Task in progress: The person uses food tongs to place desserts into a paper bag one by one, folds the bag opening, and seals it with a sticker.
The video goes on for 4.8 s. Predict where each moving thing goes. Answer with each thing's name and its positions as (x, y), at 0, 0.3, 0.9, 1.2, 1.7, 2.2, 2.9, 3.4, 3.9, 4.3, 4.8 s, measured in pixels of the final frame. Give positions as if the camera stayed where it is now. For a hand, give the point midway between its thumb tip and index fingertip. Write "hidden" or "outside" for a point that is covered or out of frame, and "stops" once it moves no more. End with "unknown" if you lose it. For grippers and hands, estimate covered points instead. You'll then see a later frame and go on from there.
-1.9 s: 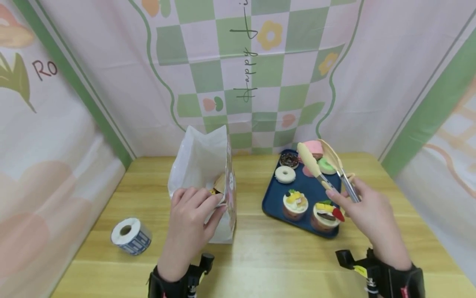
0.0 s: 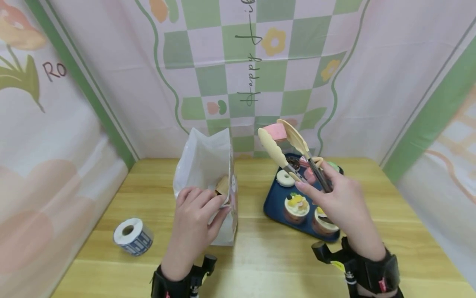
cream-tipped metal food tongs: (295, 156) (284, 156) (266, 162) (258, 165) (241, 173) (236, 175) (284, 162) (298, 165) (300, 168) (298, 175) (300, 185)
pink cake piece: (274, 132) (264, 133) (244, 140) (236, 144) (216, 154) (210, 157) hidden hidden hidden hidden hidden
right hand: (312, 177) (302, 180) (285, 183) (278, 188) (263, 192) (258, 192) (301, 191) (312, 184) (318, 185) (318, 190) (321, 201)

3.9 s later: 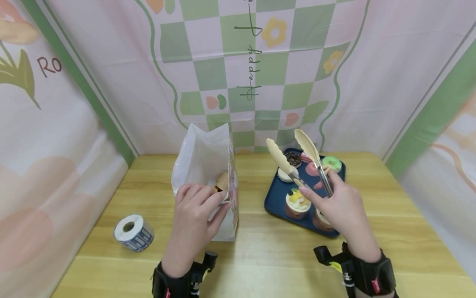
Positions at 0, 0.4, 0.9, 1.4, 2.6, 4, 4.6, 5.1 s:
cream-tipped metal food tongs: (301, 164) (300, 171) (301, 181) (305, 192) (307, 209) (304, 200) (305, 183) (302, 175)
cupcake with blueberry and yellow fruit: (297, 204) (297, 204) (297, 204) (297, 204) (297, 204) (292, 193) (291, 173) (287, 164)
right hand: (320, 181) (320, 186) (322, 198) (329, 206) (326, 222) (322, 210) (326, 195) (323, 188)

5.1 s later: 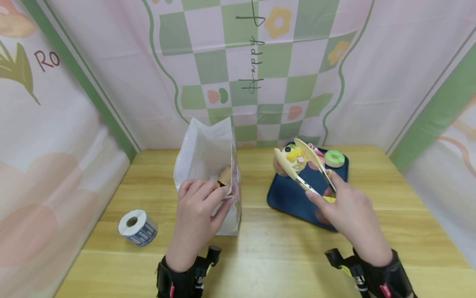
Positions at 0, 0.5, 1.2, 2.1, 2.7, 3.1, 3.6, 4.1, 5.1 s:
cream-tipped metal food tongs: (306, 170) (295, 155) (277, 145) (254, 139) (234, 154) (235, 153) (267, 153) (277, 158) (322, 179)
cupcake with blueberry and yellow fruit: (292, 159) (279, 144) (260, 133) (236, 124) (216, 138) hidden hidden hidden hidden
right hand: (327, 183) (319, 171) (301, 167) (279, 161) (260, 171) (260, 173) (287, 176) (299, 182) (339, 204)

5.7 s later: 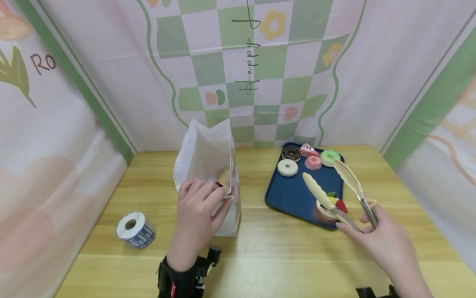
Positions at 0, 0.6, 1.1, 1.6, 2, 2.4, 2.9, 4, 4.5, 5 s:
cream-tipped metal food tongs: (341, 199) (345, 217) (342, 224) (345, 223) (346, 222) (348, 217) (346, 208) (335, 183) (327, 172) (316, 162)
cupcake with strawberry and chocolate: (329, 209) (329, 209) (329, 209) (330, 208) (330, 209) (331, 202) (328, 191) (315, 165) (305, 154) (294, 144)
right hand: (360, 222) (368, 239) (366, 242) (366, 248) (368, 246) (370, 244) (366, 236) (355, 209) (347, 197) (337, 189)

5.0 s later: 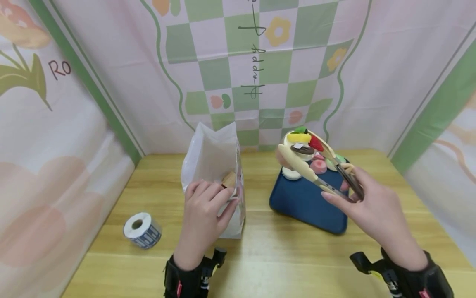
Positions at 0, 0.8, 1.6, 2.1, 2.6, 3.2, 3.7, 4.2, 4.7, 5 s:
cream-tipped metal food tongs: (321, 165) (297, 155) (271, 152) (257, 154) (245, 155) (237, 160) (265, 156) (292, 155) (300, 159) (303, 161)
cupcake with strawberry and chocolate: (298, 147) (275, 138) (246, 136) (230, 139) (219, 139) (217, 159) (226, 181) stops
right hand: (341, 191) (319, 178) (294, 172) (279, 171) (268, 172) (261, 175) (285, 175) (310, 177) (320, 178) (321, 182)

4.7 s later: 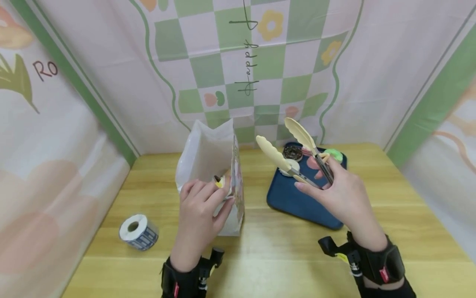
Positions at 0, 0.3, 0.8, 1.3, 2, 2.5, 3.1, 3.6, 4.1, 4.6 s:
cream-tipped metal food tongs: (296, 156) (299, 158) (296, 160) (300, 162) (297, 172) (299, 174) (298, 176) (299, 176) (300, 173) (301, 169)
white donut: (290, 167) (290, 167) (290, 167) (290, 167) (290, 167) (290, 167) (290, 167) (287, 167) (289, 162) (290, 156)
right hand: (316, 174) (317, 178) (313, 174) (318, 172) (316, 181) stops

